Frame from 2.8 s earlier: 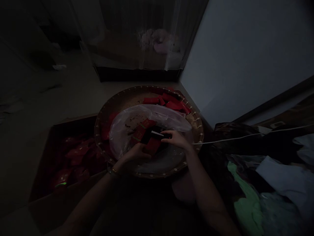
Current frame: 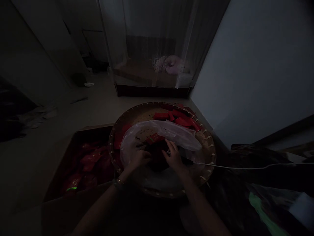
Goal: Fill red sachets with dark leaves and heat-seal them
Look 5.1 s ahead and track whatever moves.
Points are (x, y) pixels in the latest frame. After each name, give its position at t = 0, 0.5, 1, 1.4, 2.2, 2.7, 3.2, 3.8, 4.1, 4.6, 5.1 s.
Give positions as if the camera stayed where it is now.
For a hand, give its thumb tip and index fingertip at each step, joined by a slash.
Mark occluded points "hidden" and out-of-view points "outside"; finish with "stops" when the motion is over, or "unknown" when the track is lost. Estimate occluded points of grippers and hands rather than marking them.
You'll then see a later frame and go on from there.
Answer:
red sachet: (156, 153) (156, 157) (155, 159) (157, 152) (157, 155) (155, 153) (155, 150) (154, 152) (155, 150) (157, 152) (153, 154)
left hand: (151, 159)/(152, 160) (154, 157)/(154, 157) (151, 154)/(150, 151) (150, 151)/(147, 150) (154, 159)/(155, 152) (152, 155)/(150, 149) (150, 151)/(149, 150) (149, 152)/(149, 151) (150, 152)/(149, 151) (152, 158)/(155, 146) (150, 159)/(153, 151)
right hand: (163, 149)/(163, 140) (158, 155)/(158, 147) (160, 156)/(156, 152) (166, 150)/(166, 144) (163, 153)/(157, 151) (163, 153)/(159, 150) (163, 151)/(160, 145) (161, 151)/(160, 153) (156, 155)/(156, 152) (160, 152)/(156, 153) (165, 151)/(159, 152)

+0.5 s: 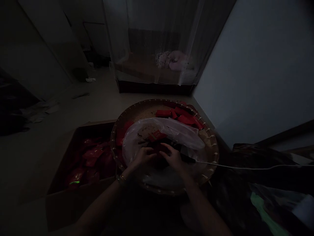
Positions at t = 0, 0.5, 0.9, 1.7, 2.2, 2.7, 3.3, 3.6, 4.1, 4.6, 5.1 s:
red sachet: (158, 155) (157, 157) (158, 149) (159, 153) (156, 150) (157, 148) (156, 149) (157, 148) (159, 149) (155, 151) (147, 148)
left hand: (156, 154)/(156, 155) (153, 151)/(152, 149) (151, 149)/(149, 147) (156, 156)/(156, 149) (154, 152)/(152, 146) (152, 148)/(151, 147) (151, 149)/(150, 148) (152, 149)/(151, 148) (154, 155)/(157, 143) (152, 156)/(155, 148) (148, 151)/(148, 142)
right hand: (160, 152)/(160, 144) (162, 153)/(157, 150) (168, 148)/(168, 142) (165, 150)/(159, 148) (165, 151)/(161, 147) (165, 149)/(162, 142) (163, 148)/(161, 150) (158, 152)/(158, 150) (162, 150)/(158, 151) (167, 149)/(161, 149) (165, 166)/(159, 153)

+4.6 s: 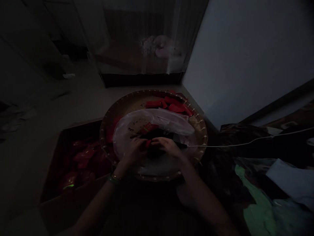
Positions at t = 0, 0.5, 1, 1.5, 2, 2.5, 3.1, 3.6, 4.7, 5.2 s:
red sachet: (147, 144) (140, 141) (138, 139) (138, 140) (138, 139) (139, 139) (141, 141) (141, 142) (145, 144) (145, 143)
left hand: (145, 149)/(148, 141) (141, 144)/(140, 136) (139, 141)/(138, 134) (140, 142)/(138, 135) (140, 141)/(139, 134) (140, 142)/(140, 135) (142, 144)/(141, 136) (142, 145)/(143, 137) (146, 148)/(147, 140) (146, 148)/(146, 139)
right hand: (158, 139)/(153, 141) (159, 156)/(152, 144) (153, 146)/(149, 144) (147, 150)/(142, 143) (149, 156)/(145, 156) (152, 153)/(149, 152) (156, 149)/(153, 144) (159, 145)/(157, 139) (158, 145)/(150, 138) (154, 145)/(145, 136)

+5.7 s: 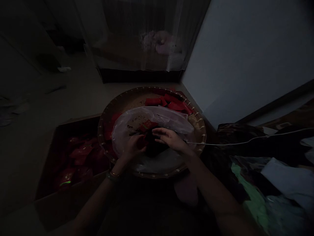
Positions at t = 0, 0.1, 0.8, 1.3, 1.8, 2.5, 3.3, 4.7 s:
black corded heat sealer: (176, 139) (176, 139) (176, 139) (176, 139) (169, 136) (173, 138) (173, 133) (168, 140)
red sachet: (142, 142) (142, 141) (145, 144) (149, 144) (149, 142) (153, 145) (154, 146) (157, 150)
left hand: (145, 145)/(144, 135) (144, 145)/(145, 135) (148, 149)/(147, 139) (149, 152)/(148, 148) (148, 154)/(148, 148) (151, 155)/(152, 151) (152, 158)/(154, 154) (155, 160)/(154, 159)
right hand: (157, 138)/(153, 132) (160, 137)/(156, 132) (156, 146)/(151, 145) (151, 143)/(152, 136) (166, 136)/(165, 133) (167, 144)/(166, 135) (166, 137)/(165, 132) (159, 141)/(160, 141)

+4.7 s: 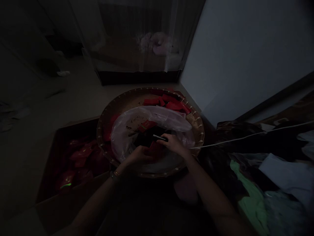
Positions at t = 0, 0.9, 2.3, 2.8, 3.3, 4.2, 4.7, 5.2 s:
red sachet: (156, 150) (151, 145) hidden hidden hidden hidden hidden hidden
left hand: (154, 160)/(153, 159) (149, 158)/(150, 154) (140, 151)/(142, 141) (142, 152)/(144, 138) (144, 158)/(147, 143) (146, 149)/(148, 140) (148, 145)/(150, 139) (147, 130)/(144, 131)
right hand: (157, 141)/(159, 141) (164, 137)/(167, 134) (167, 145)/(166, 138) (165, 144)/(164, 137) (161, 158)/(157, 146) (154, 149)/(150, 140) (154, 145)/(150, 139) (152, 149)/(150, 142)

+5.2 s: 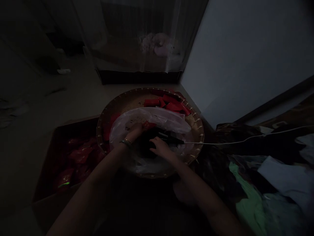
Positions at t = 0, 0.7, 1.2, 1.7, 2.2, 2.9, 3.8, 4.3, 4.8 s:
red sachet: (149, 127) (147, 129) (150, 141) (150, 143) (150, 145) (150, 143) (142, 141) stops
left hand: (147, 130)/(144, 131) (144, 131)/(141, 132) (146, 146)/(147, 144) (147, 144)/(147, 142) (146, 145)/(148, 143) (144, 142)/(146, 140) (144, 146)/(142, 137) stops
right hand: (151, 150)/(149, 142) (150, 143)/(151, 137) (156, 136)/(152, 130) (156, 138)/(152, 132) (155, 139)/(155, 140) (150, 144)/(147, 143) (155, 153)/(148, 141) (152, 151)/(148, 147) (155, 143)/(155, 140)

